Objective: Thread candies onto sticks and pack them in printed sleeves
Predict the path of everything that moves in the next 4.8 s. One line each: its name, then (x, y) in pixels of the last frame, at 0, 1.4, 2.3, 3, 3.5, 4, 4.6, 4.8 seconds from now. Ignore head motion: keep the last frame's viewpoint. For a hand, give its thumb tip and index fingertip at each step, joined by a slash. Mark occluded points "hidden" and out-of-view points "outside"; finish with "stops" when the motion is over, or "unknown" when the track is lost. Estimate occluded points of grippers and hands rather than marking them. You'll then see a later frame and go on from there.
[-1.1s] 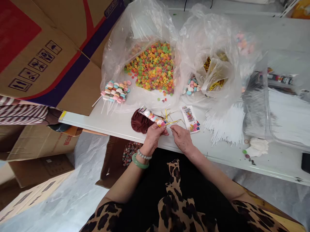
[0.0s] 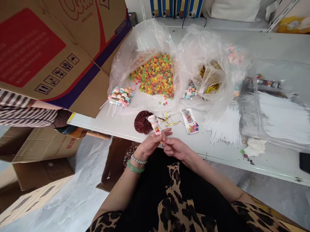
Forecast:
marshmallow skewer in printed sleeve: (155, 126) (167, 121) (166, 118) (168, 121) (166, 157) (155, 140) (131, 153) hidden
gold twist tie: hidden (166, 126) (162, 125) (162, 129) (157, 139) (160, 128) hidden hidden
left hand: (164, 135)/(163, 140) (165, 132)/(164, 136) (164, 125)/(162, 131) (163, 126)/(162, 134) (159, 143)/(155, 144) (154, 127)/(162, 137) (130, 155)/(130, 152) (142, 127)/(138, 128)
right hand: (163, 138)/(165, 146) (165, 120)/(165, 122) (165, 126)/(163, 129) (165, 131)/(163, 126) (159, 141)/(160, 145) (156, 134)/(160, 136) (158, 141)/(158, 144) (163, 136)/(162, 139)

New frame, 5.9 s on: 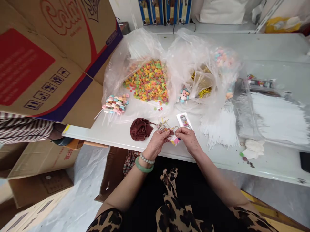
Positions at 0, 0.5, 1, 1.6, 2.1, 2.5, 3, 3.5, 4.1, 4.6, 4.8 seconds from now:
clear printed candy sleeve: (169, 133) (137, 128) (128, 127) (121, 129) (121, 131) (128, 131) (143, 135) (145, 134) (139, 131) (107, 133) (104, 136)
left hand: (172, 130)/(172, 131) (141, 125)/(145, 124) (129, 123)/(132, 127) (119, 122)/(121, 126) (127, 129)/(129, 132) (129, 128)/(134, 129) (147, 132)/(145, 135) (146, 128)/(145, 131) (142, 130)/(145, 131) (115, 133)/(115, 133) (111, 134)/(111, 136)
right hand: (176, 134)/(177, 136) (147, 131)/(152, 135) (134, 129)/(139, 131) (130, 128)/(133, 131) (128, 132)/(135, 135) (139, 132)/(144, 136) (147, 136)/(150, 139) (154, 137)/(156, 136) (144, 134)/(149, 133) (121, 122)/(119, 124) (121, 120)/(122, 121)

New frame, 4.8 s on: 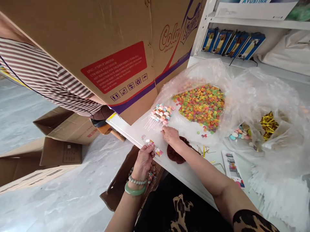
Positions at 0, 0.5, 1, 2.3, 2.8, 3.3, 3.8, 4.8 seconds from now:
clear printed candy sleeve: (152, 146) (156, 145) (159, 142) (171, 147) (161, 151) (176, 158) (181, 157) (173, 120)
pastel marshmallow skewer: hidden hidden (182, 127) (191, 159) (191, 158) (187, 162) (190, 165) (200, 143)
left hand: (156, 145)/(152, 146) (157, 142)/(157, 145) (160, 140)/(158, 141) (170, 144)/(170, 146) (165, 149)/(161, 146) (185, 156)/(180, 159) (190, 159)/(184, 161) (177, 120)/(178, 124)

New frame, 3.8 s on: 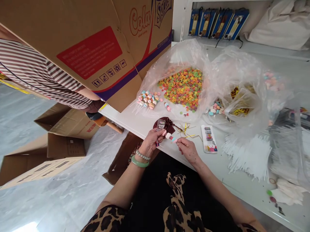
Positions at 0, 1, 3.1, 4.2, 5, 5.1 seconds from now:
clear printed candy sleeve: (160, 130) (156, 103) (170, 132) (161, 129) (174, 151) (177, 153)
pastel marshmallow skewer: (169, 136) (179, 119) (175, 134) (179, 133) (183, 124) (183, 123)
left hand: (167, 130)/(163, 133) (160, 102)/(161, 106) (174, 131)/(175, 130) (161, 129)/(158, 129) (182, 147)/(183, 148) (181, 147)/(182, 144)
right hand: (177, 143)/(176, 145) (183, 128)/(184, 131) (180, 142)/(178, 144) (183, 143)/(183, 145) (181, 138)/(185, 136) (181, 139)/(185, 137)

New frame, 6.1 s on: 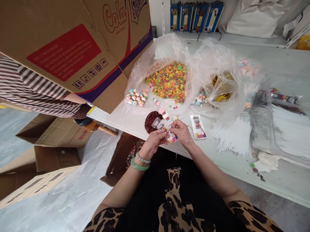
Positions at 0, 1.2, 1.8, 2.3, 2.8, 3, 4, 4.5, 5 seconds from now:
clear printed candy sleeve: (164, 130) (161, 125) (150, 122) (145, 120) (143, 121) (144, 121) (147, 122) (150, 122) (151, 122)
pastel marshmallow skewer: (166, 116) (170, 112) (168, 125) (168, 127) (166, 130) (166, 129) (168, 126) (165, 130) (164, 130)
left hand: (169, 132)/(168, 133) (164, 124)/(165, 127) (149, 119)/(153, 120) (150, 119)/(150, 119) (148, 120)/(149, 120) (149, 121)/(149, 124) (149, 120)/(150, 121) (151, 120)/(152, 121) (154, 122)/(155, 121)
right hand: (170, 128)/(175, 128) (170, 124)/(175, 125) (177, 135)/(175, 137) (180, 137)/(176, 135) (177, 139)/(173, 139) (176, 138)/(175, 139) (179, 136)/(174, 135) (178, 139)/(173, 138) (174, 140)/(172, 141)

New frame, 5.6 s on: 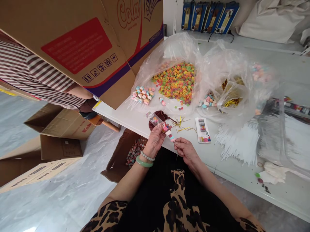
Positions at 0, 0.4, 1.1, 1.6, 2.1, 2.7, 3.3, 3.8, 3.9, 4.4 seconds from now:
clear printed candy sleeve: (156, 122) (158, 123) (159, 120) (157, 121) (157, 127) (159, 124) (163, 123) (166, 121) (167, 122) (164, 124)
pastel marshmallow skewer: (168, 132) (169, 132) (168, 129) (168, 130) (168, 132) (166, 130) (167, 130) (168, 125) (169, 126) (168, 129)
left hand: (164, 124)/(164, 123) (166, 128)/(166, 129) (165, 127)/(165, 131) (163, 127)/(162, 131) (166, 131)/(161, 135) (164, 126)/(164, 125) (168, 128)/(168, 129) (172, 130)/(171, 129) (172, 130)/(172, 128) (167, 123)/(168, 125)
right hand: (175, 143)/(175, 143) (179, 141)/(176, 141) (176, 139)/(175, 139) (176, 140)/(176, 140) (178, 139)/(175, 139) (176, 141)/(172, 140) (174, 141)/(174, 140) (174, 135)/(172, 135) (175, 135)/(173, 136) (173, 139)/(172, 140)

